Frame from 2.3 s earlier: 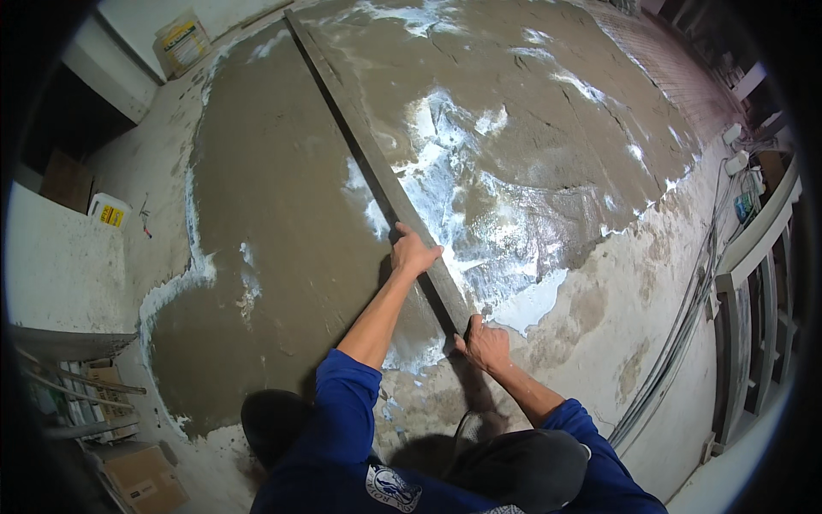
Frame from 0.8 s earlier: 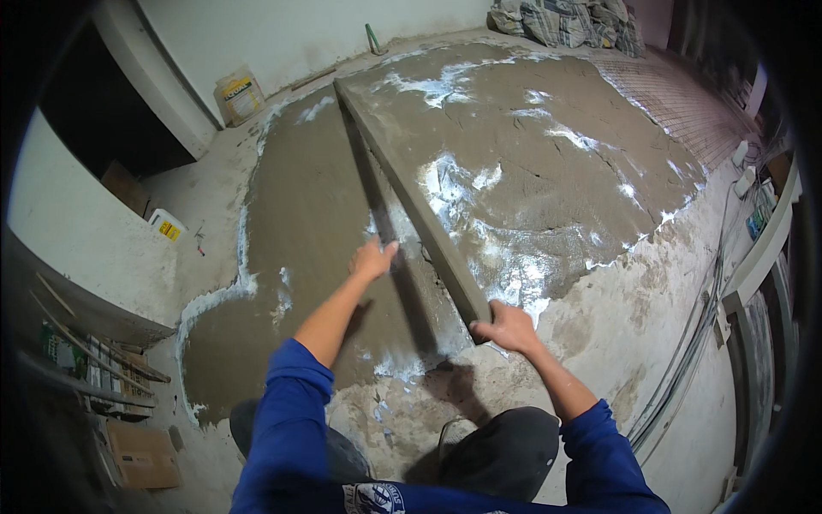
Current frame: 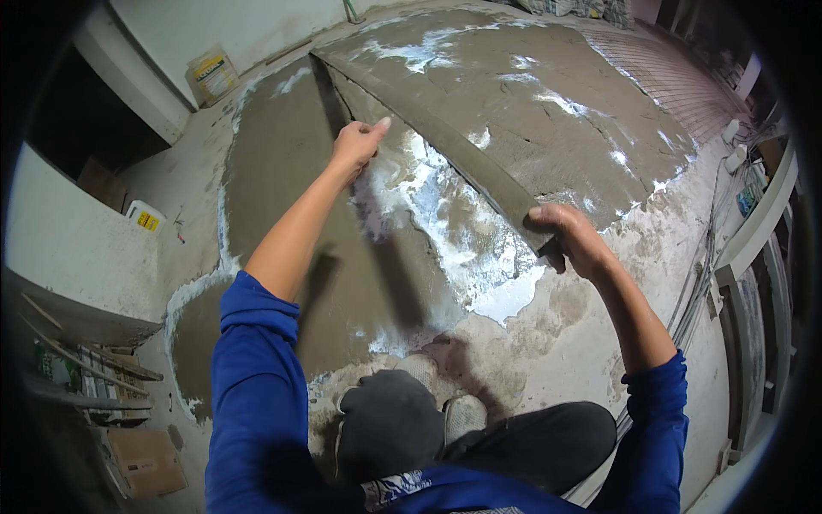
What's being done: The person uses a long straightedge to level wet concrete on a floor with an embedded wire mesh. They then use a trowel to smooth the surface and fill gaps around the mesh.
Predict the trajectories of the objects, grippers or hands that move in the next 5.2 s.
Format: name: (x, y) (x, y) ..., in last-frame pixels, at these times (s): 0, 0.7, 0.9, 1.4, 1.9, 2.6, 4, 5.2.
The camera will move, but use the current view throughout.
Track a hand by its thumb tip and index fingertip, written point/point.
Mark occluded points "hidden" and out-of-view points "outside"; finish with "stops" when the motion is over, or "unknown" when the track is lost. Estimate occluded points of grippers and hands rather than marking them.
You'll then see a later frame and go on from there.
long metal straightedge: (434, 134) (401, 167) (394, 160) (389, 157) (383, 170) (377, 202) (414, 194) (494, 162)
left hand: (392, 119)/(375, 131) (401, 149)/(399, 157) (402, 143)/(398, 153) (398, 143)/(393, 151) (398, 174)/(390, 181) (397, 228)/(377, 225) (435, 216)/(399, 203) (508, 181)/(474, 162)
right hand: (535, 210)/(530, 226) (472, 316)/(503, 298) (476, 319)/(504, 298) (448, 291)/(477, 274) (443, 322)/(469, 307) (441, 361)/(461, 347) (485, 352)/(503, 339) (548, 305)/(565, 297)

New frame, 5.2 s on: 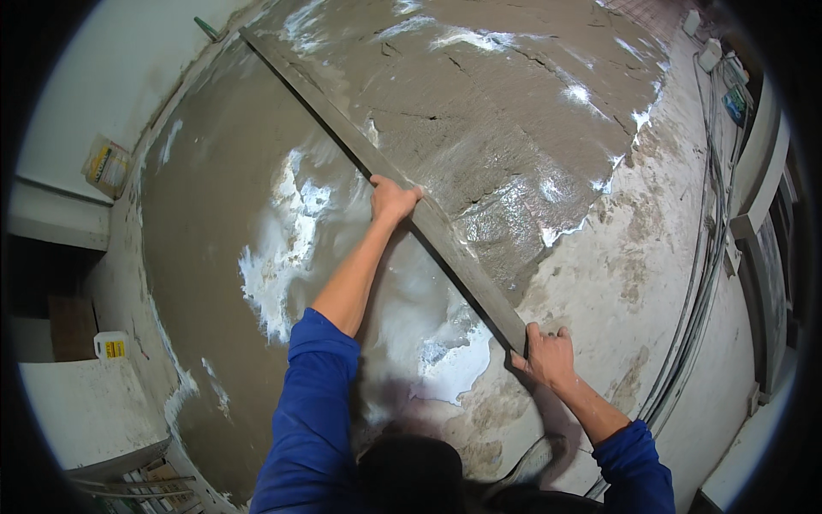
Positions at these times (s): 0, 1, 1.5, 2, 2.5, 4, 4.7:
long metal straightedge: (388, 179) (387, 140) (390, 147) (397, 167) (373, 133) (431, 125) (463, 139)
left hand: (420, 191)/(367, 180) (368, 201)/(314, 163) (408, 198)/(356, 182) (412, 197)/(373, 192) (432, 195)/(385, 191) (474, 157)/(422, 151) (513, 173)/(468, 169)
right hand: (514, 356)/(536, 339) (504, 329)/(519, 302) (504, 332)/(520, 306) (510, 326)/(521, 312) (513, 342)/(522, 327) (567, 295)/(579, 273) (594, 311)/(607, 289)

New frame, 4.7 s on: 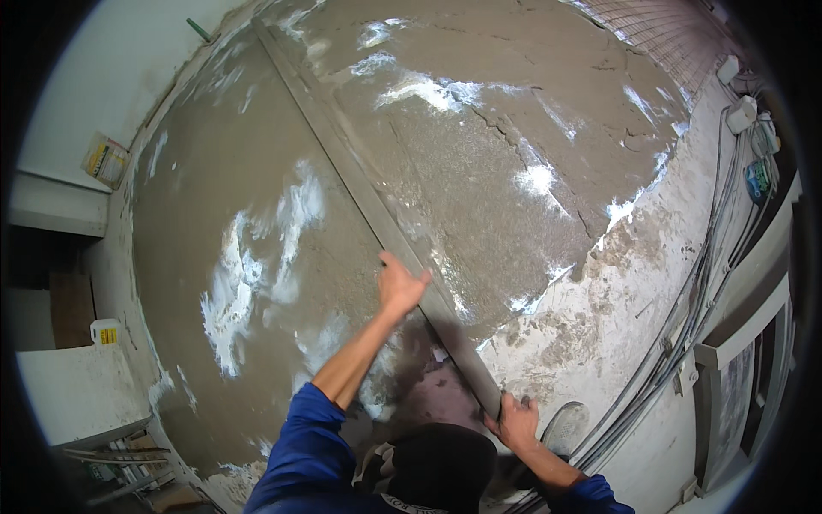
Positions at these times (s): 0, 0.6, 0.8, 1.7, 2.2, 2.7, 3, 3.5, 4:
long metal straightedge: (383, 226) (408, 197) (420, 211) (475, 183) (506, 223) (487, 188) (488, 183) (511, 166) (531, 172)
left hand: (427, 271)/(385, 257) (443, 230)/(399, 215) (469, 257)/(425, 240) (509, 229)/(468, 204) (405, 379)/(399, 368) (548, 385)/(540, 360) (594, 293)/(569, 265) (502, 157)/(459, 175) (532, 170)/(512, 179)
right hand: (482, 413)/(504, 396) (504, 382)/(525, 367) (518, 403)/(539, 388) (595, 371)/(614, 334) (588, 375)/(607, 334) (565, 361)/(578, 341) (568, 359)/(579, 340) (612, 370)/(628, 350) (630, 385)/(647, 364)

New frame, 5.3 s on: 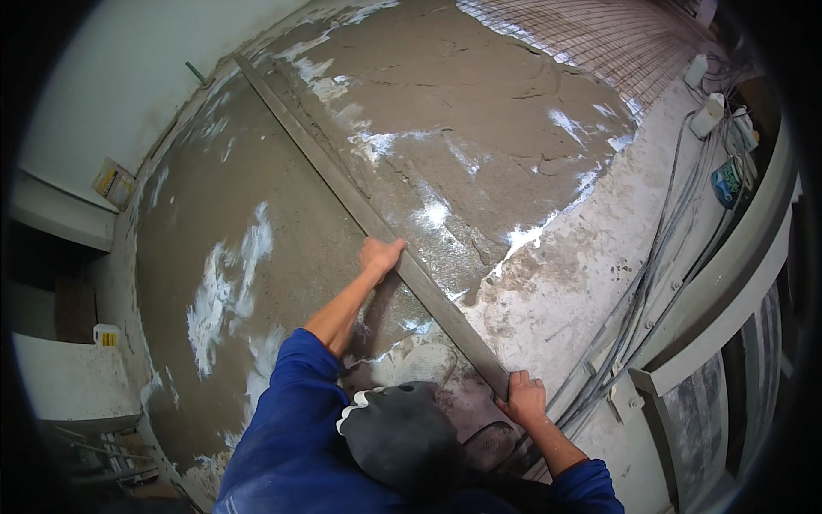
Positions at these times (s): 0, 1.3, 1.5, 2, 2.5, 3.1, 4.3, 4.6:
long metal straightedge: (374, 227) (400, 225) (400, 206) (407, 202) (414, 202) (418, 194) (447, 187) (442, 176)
left hand: (399, 243)/(378, 249) (430, 250)/(407, 250) (419, 219)/(400, 226) (432, 222)/(407, 223) (437, 222)/(412, 221) (439, 213)/(416, 210) (461, 191)/(436, 196) (469, 201)/(439, 199)
right hand: (498, 403)/(514, 384) (504, 403)/(523, 389) (491, 380)/(510, 368) (495, 384)/(515, 372) (498, 384)/(517, 371) (496, 378)/(516, 366) (518, 357)/(537, 347) (521, 366)/(540, 350)

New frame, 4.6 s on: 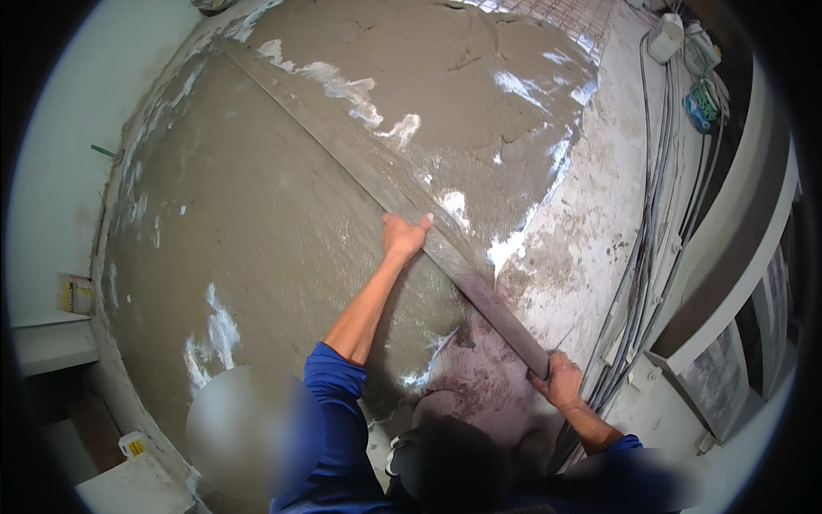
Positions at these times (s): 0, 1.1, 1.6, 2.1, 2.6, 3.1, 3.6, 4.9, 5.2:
long metal straightedge: (388, 197) (397, 181) (399, 149) (429, 148) (441, 143) (436, 152) (424, 133) (441, 131) (448, 128)
left hand: (428, 216)/(393, 220) (431, 198)/(389, 195) (428, 161)/(391, 164) (460, 161)/(420, 161) (455, 143)/(419, 150) (454, 144)/(426, 156) (446, 159)/(416, 161) (478, 173)/(444, 164) (478, 161)/(448, 156)
right hand: (533, 376)/(548, 356) (514, 374)/(534, 361) (515, 341)/(534, 328) (551, 336)/(569, 321) (570, 321)/(588, 297) (590, 348)/(606, 314) (552, 322)/(570, 300) (565, 333)/(582, 317) (564, 322)/(581, 308)

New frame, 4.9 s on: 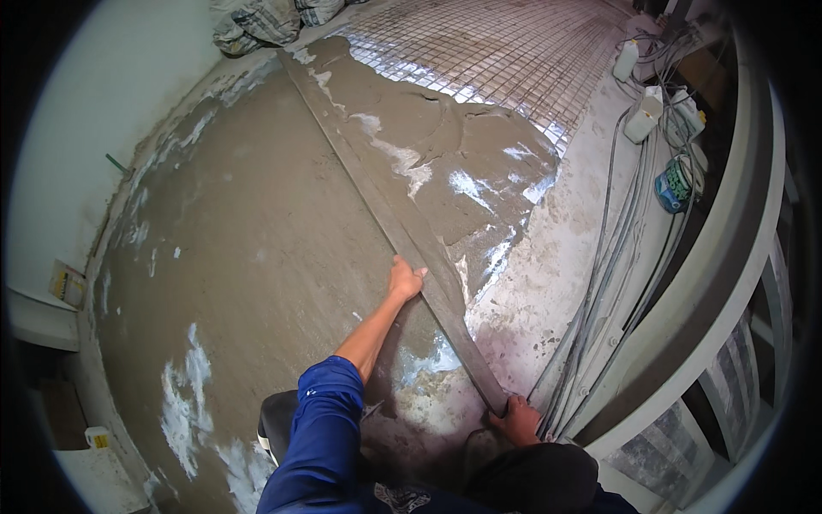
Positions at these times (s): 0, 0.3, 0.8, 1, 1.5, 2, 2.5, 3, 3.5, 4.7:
long metal straightedge: (393, 229) (400, 226) (401, 211) (405, 221) (411, 211) (406, 207) (403, 198) (424, 204) (458, 202) (419, 91)
left hand: (423, 268)/(396, 256) (425, 257)/(400, 249) (431, 249)/(405, 239) (443, 269)/(418, 258) (445, 259)/(419, 247) (447, 256)/(424, 245) (453, 251)/(433, 243) (447, 237)/(428, 227) (467, 224)/(449, 214) outside
right hand: (489, 414)/(508, 402) (489, 405)/(509, 393) (491, 399)/(511, 388) (499, 416)/(519, 407) (499, 410)/(519, 397) (497, 406)/(518, 396) (501, 401)/(522, 390) (502, 385)/(524, 371) (524, 348)/(541, 335) (687, 388)/(684, 382)

